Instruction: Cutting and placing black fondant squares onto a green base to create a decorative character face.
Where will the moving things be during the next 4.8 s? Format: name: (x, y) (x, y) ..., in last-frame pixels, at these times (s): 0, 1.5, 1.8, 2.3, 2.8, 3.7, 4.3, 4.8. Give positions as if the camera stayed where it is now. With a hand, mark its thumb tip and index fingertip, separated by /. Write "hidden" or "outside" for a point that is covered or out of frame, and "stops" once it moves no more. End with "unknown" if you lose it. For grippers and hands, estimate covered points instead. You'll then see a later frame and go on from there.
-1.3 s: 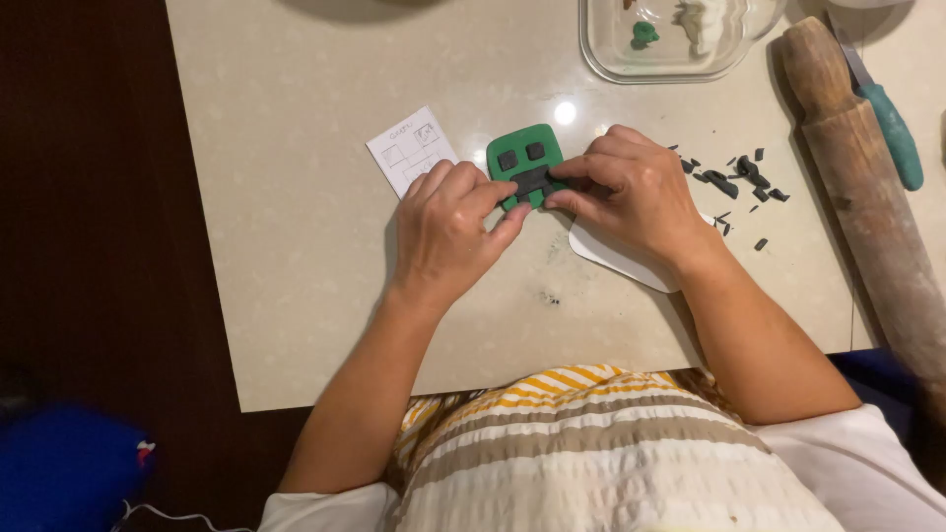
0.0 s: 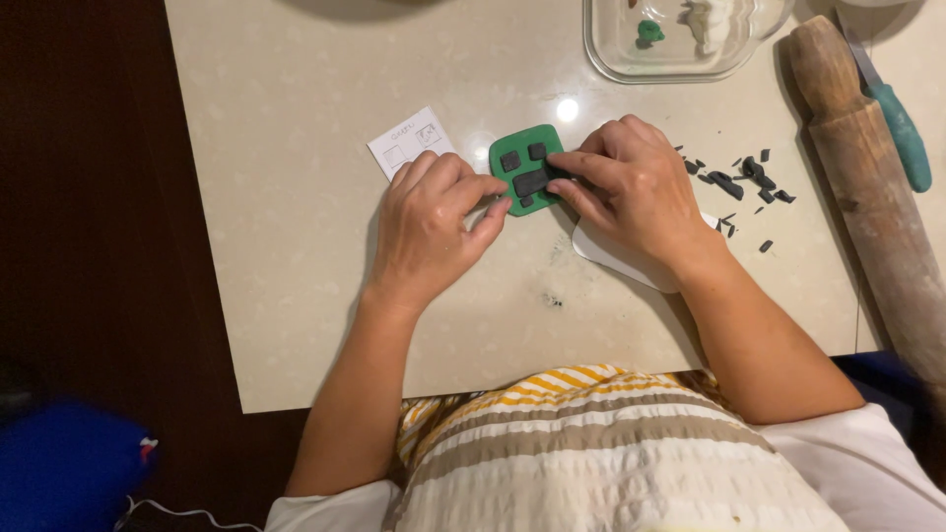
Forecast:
black fondant rectangle: (532, 182) (515, 287) (525, 260) (530, 263) (540, 257) (545, 260) (548, 261) (536, 268)
white plastic dough scraper: (621, 254) (650, 191) (683, 175) (643, 255) (655, 265) (569, 260) (555, 258) (795, 203)
left hand: (502, 205)/(496, 191) (502, 302)/(510, 270) (537, 286)/(518, 245) (506, 317)/(503, 268) (537, 341)/(536, 265) (544, 343)/(544, 268) (542, 346)/(541, 274) (532, 313)/(522, 251)
right hand: (553, 189)/(556, 160) (704, 186)/(696, 172) (731, 172)/(717, 166) (658, 312)/(648, 259) (652, 278)/(684, 241) (589, 281)/(586, 248) (603, 294)/(578, 251) (794, 214)/(843, 211)

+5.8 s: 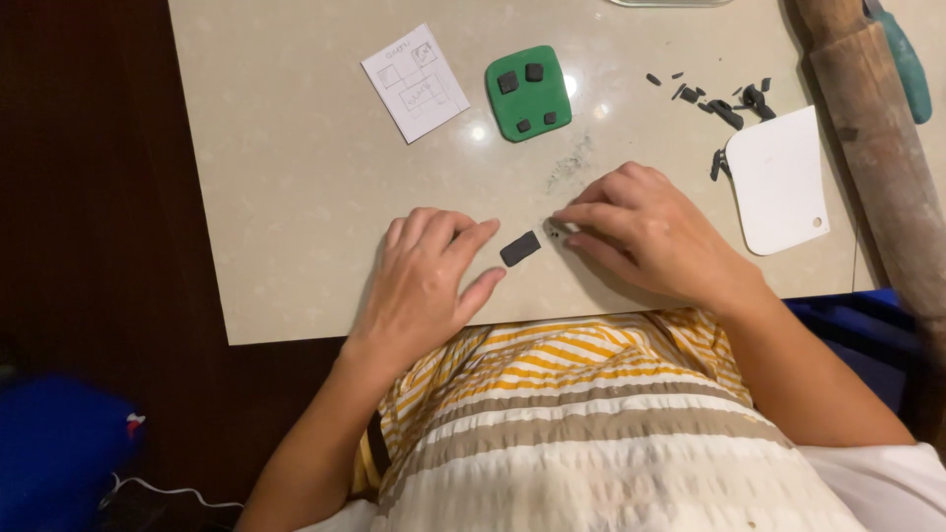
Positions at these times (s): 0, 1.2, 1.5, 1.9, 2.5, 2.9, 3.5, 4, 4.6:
white plastic dough scraper: (776, 180) (848, 204) (889, 176) (774, 175) (617, 253) (733, 143) (560, 236) (595, 206) (728, 152)
left hand: (496, 274)/(493, 225) (678, 267)/(676, 189) (760, 111)/(764, 102) (502, 151)/(528, 106) (505, 289)/(515, 258) (496, 288)/(508, 259) (530, 313)/(534, 264) (526, 310)/(532, 262) (511, 278)/(507, 245)
right hand: (576, 243)/(563, 216) (860, 215)/(890, 206) (883, 191)/(911, 173) (767, 195)/(803, 169) (626, 266)/(649, 248) (742, 153)/(783, 147) (583, 265)/(578, 222) (632, 242)/(632, 195) (537, 262)/(528, 233)

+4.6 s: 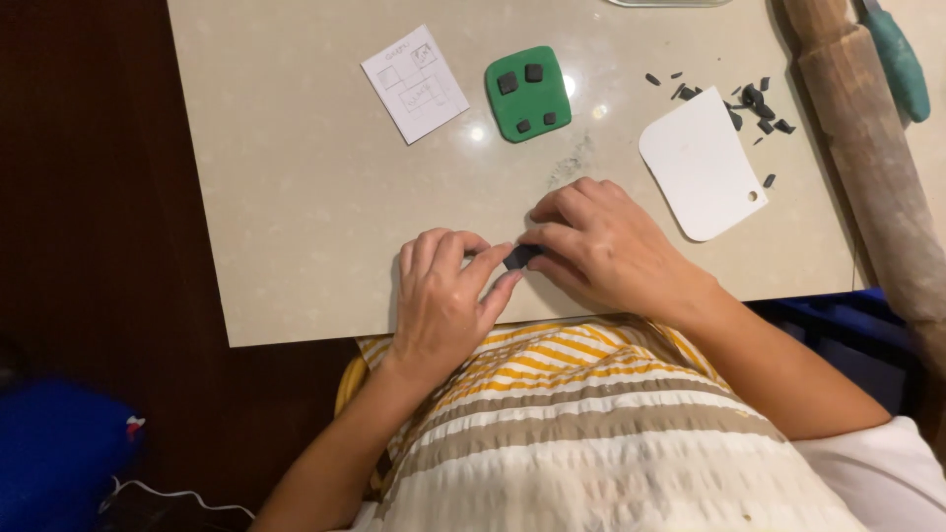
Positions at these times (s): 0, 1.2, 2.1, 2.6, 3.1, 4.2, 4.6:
black fondant rectangle: (520, 256) (529, 124) (525, 129) (526, 131) (528, 125) (530, 135) (529, 135)
left hand: (512, 281)/(507, 248) (534, 138)/(523, 100) (500, 159)/(506, 123) (515, 178)/(513, 140) (520, 169)/(531, 129) (515, 178)/(509, 135) (517, 173)/(514, 137)
right hand: (537, 265)/(528, 236) (550, 125)/(554, 99) (554, 128)/(551, 105) (560, 154)/(572, 126) (555, 159)/(571, 134) (562, 166)/(549, 125) (552, 157)/(549, 122)

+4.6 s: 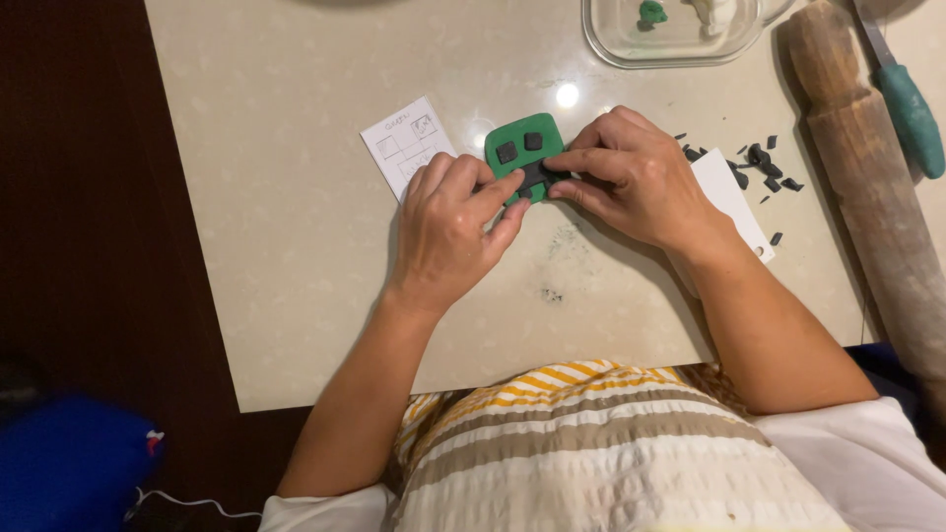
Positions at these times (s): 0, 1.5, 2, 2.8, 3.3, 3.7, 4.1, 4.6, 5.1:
left hand: (522, 209)/(520, 177) (520, 200)/(509, 186) (512, 195)/(498, 180) (504, 167)/(496, 138) (508, 169)/(499, 140) (536, 196)/(530, 156) (556, 219)/(566, 185) (501, 169)/(497, 141) (499, 166)/(493, 146)
right hand: (556, 193)/(553, 162) (553, 191)/(554, 143) (565, 180)/(562, 153) (534, 153)/(533, 127) (543, 148)/(540, 127) (559, 140)/(557, 116) (571, 141)/(568, 113) (540, 152)/(533, 130) (542, 151)/(535, 129)

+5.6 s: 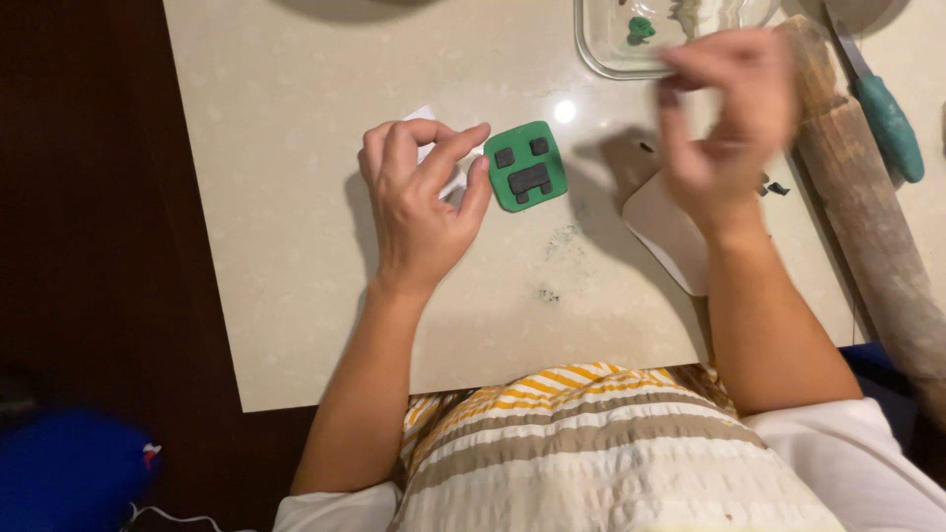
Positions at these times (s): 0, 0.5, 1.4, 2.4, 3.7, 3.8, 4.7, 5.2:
white plastic dough scraper: (673, 233) (673, 233) (673, 233) (673, 233) (885, 222) (799, 221) (684, 185) (751, 206)
left hand: (482, 165)/(486, 137) (550, 227)/(550, 167) (619, 332)/(620, 305) (550, 230)/(544, 166) (517, 197)/(527, 159) (522, 202)/(530, 166) (600, 161)/(627, 104) (645, 221)/(653, 185)
right hand: (672, 80)/(670, 55) (761, 216)/(771, 192) (585, 147)/(572, 117) (605, 176)/(582, 150) (909, 217)/(886, 179) (820, 231)/(815, 188) (697, 240)/(724, 224) (762, 273)/(776, 251)

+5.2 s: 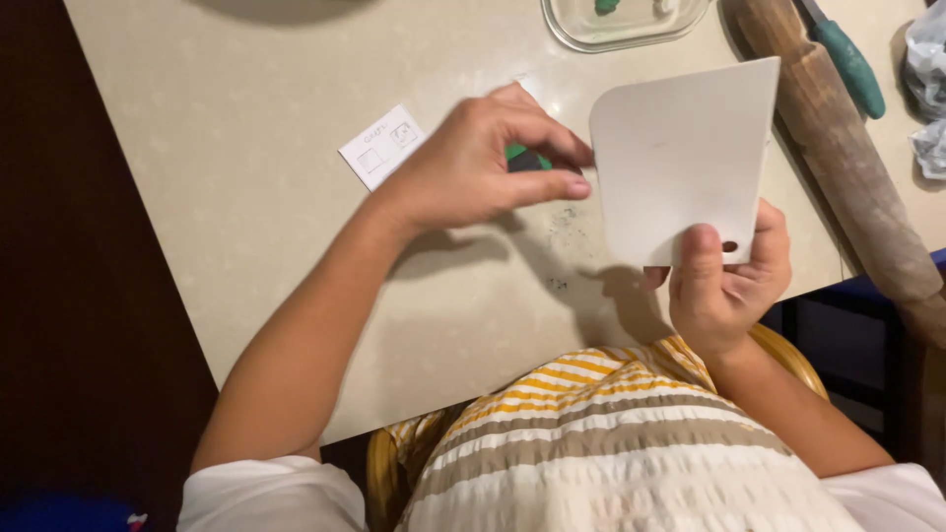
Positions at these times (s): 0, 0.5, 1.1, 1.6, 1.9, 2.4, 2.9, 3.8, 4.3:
white plastic dough scraper: (681, 166) (861, 182) (714, 170) (625, 192) (610, 180) (607, 169) (580, 189) (598, 172) (612, 164)
left hand: (580, 193)/(585, 156) (662, 277)/(637, 272) (559, 322)/(612, 292) (528, 289)/(513, 263) (526, 281)/(519, 247) (520, 273)/(502, 235) (511, 269)/(494, 239) (527, 263)/(527, 168) (530, 267)/(521, 160)
right hand: (704, 231)/(716, 208) (896, 248)/(879, 247) (744, 218)/(759, 217) (655, 229)/(677, 207) (633, 220)/(659, 183) (629, 212)/(658, 172) (604, 226)/(627, 186) (627, 211)/(654, 167) (640, 204)/(669, 163)

